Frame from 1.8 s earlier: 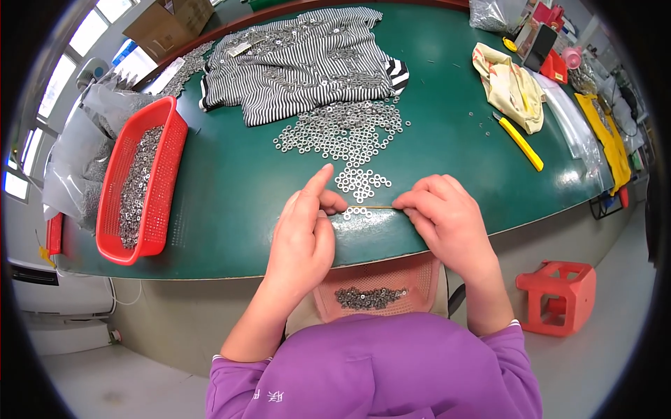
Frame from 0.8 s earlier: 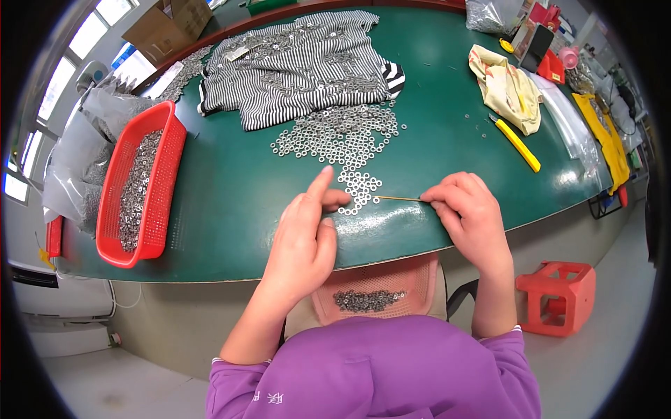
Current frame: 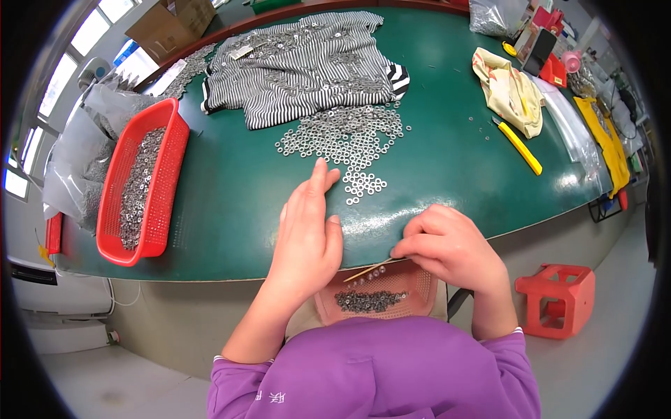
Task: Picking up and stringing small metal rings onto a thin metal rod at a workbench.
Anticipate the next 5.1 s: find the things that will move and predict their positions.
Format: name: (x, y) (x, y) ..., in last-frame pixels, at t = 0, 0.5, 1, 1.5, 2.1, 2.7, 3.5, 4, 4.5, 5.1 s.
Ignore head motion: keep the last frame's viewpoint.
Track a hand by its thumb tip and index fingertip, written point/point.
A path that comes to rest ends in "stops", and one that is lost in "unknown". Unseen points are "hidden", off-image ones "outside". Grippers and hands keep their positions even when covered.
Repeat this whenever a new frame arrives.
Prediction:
thin metal rod: (368, 270) (405, 188) (368, 211) (373, 267) (394, 197) (366, 238) (395, 179) (397, 199) (363, 209) (379, 271)
bunch of small metal rings: (363, 185) (365, 193) (357, 217) (361, 184) (368, 200) (364, 247) (368, 187) (367, 194) (358, 215) (368, 184)
left hand: (328, 218)/(319, 158) (327, 222)/(330, 165) (317, 220)/(320, 170) (327, 213)/(321, 159) (330, 215)/(340, 160) (318, 208)/(313, 159) (344, 208)/(338, 148) (340, 221)/(337, 158) (312, 205)/(298, 154) (327, 214)/(328, 158)
right hand: (414, 247)/(403, 245) (445, 195)/(439, 189) (407, 211)/(399, 205) (421, 243)/(410, 239) (433, 200)/(427, 194) (406, 232)/(397, 229) (432, 188)/(427, 181) (436, 208)/(429, 200) (406, 208)/(396, 203) (429, 252)/(417, 248)

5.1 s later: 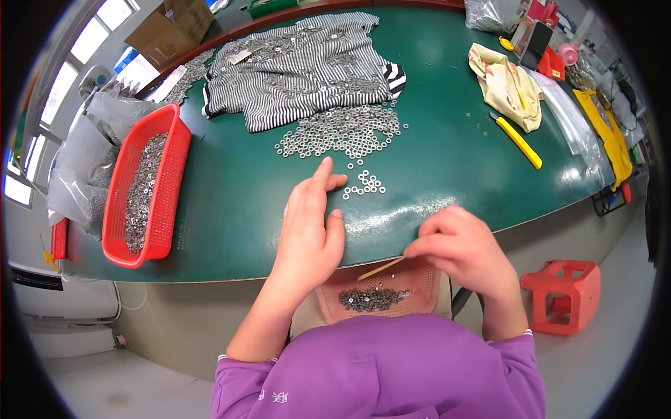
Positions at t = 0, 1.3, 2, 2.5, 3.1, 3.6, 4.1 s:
thin metal rod: (381, 268) (390, 250) (396, 149) (397, 181) (386, 208) (350, 217) hidden
bunch of small metal rings: (366, 185) (366, 185) (350, 147) (368, 193) (357, 196) (347, 221) (347, 225)
left hand: (328, 213)/(327, 157) (323, 203)/(304, 153) (346, 194)/(326, 143) (354, 245)/(348, 187) (319, 231)/(314, 179) (304, 229)/(301, 179) (304, 232)/(296, 182)
right hand: (429, 248)/(417, 244) (433, 237)/(422, 236) (431, 164)/(425, 157) (433, 196)/(427, 188) (429, 214)/(419, 206) (398, 220)/(384, 211) unknown

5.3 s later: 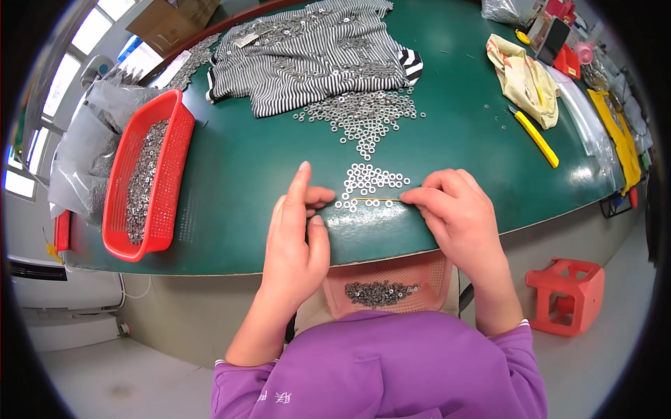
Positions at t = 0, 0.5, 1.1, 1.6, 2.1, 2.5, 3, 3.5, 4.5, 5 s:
thin metal rod: (376, 199) (357, 211) (434, 180) (375, 198) (362, 208) (390, 249) (399, 189) (363, 201) (383, 186) (364, 206)
bunch of small metal rings: (363, 203) (357, 215) (374, 180) (370, 203) (363, 213) (371, 176) (370, 189) (367, 206) (367, 190) (362, 210)
left hand: (315, 222)/(308, 163) (299, 212)/(294, 163) (331, 221)/(338, 160) (316, 212)/(324, 164) (308, 211)/(305, 161) (319, 215)/(318, 162) (324, 217)/(334, 160) (310, 211)/(316, 161) (320, 214)/(316, 153) (313, 212)/(317, 156)
right hand: (424, 205)/(413, 196) (407, 210)/(392, 203) (472, 195)/(464, 184) (424, 200)/(412, 193) (409, 207)/(395, 201) (441, 235)/(426, 231) (445, 194)/(434, 187) (409, 203)/(395, 197) (429, 190)/(419, 184) (412, 205)/(398, 200)

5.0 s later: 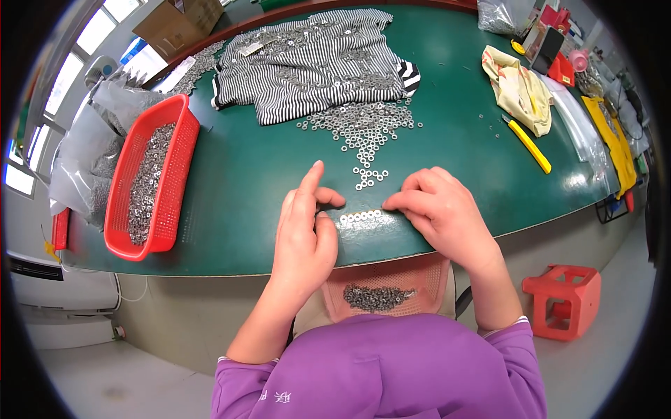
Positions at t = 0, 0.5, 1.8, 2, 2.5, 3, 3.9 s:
thin metal rod: (363, 212) (423, 178) (363, 211) (363, 213) (354, 212) (392, 253) (453, 150)
bunch of small metal rings: (361, 216) (370, 178) (359, 215) (361, 216) (357, 215) (380, 297) (380, 297)
left hand: (314, 218)/(319, 163) (334, 213)/(337, 151) (371, 226)/(337, 157) (370, 225)/(334, 157) (275, 190)/(276, 159) (313, 189)/(296, 154) (349, 192)/(353, 137)
right hand: (408, 211)/(395, 206) (460, 191)/(452, 184) (410, 213)/(398, 206) (408, 213)/(396, 207) (396, 211)/(385, 207) (439, 241)/(426, 239) (477, 173)/(474, 154)

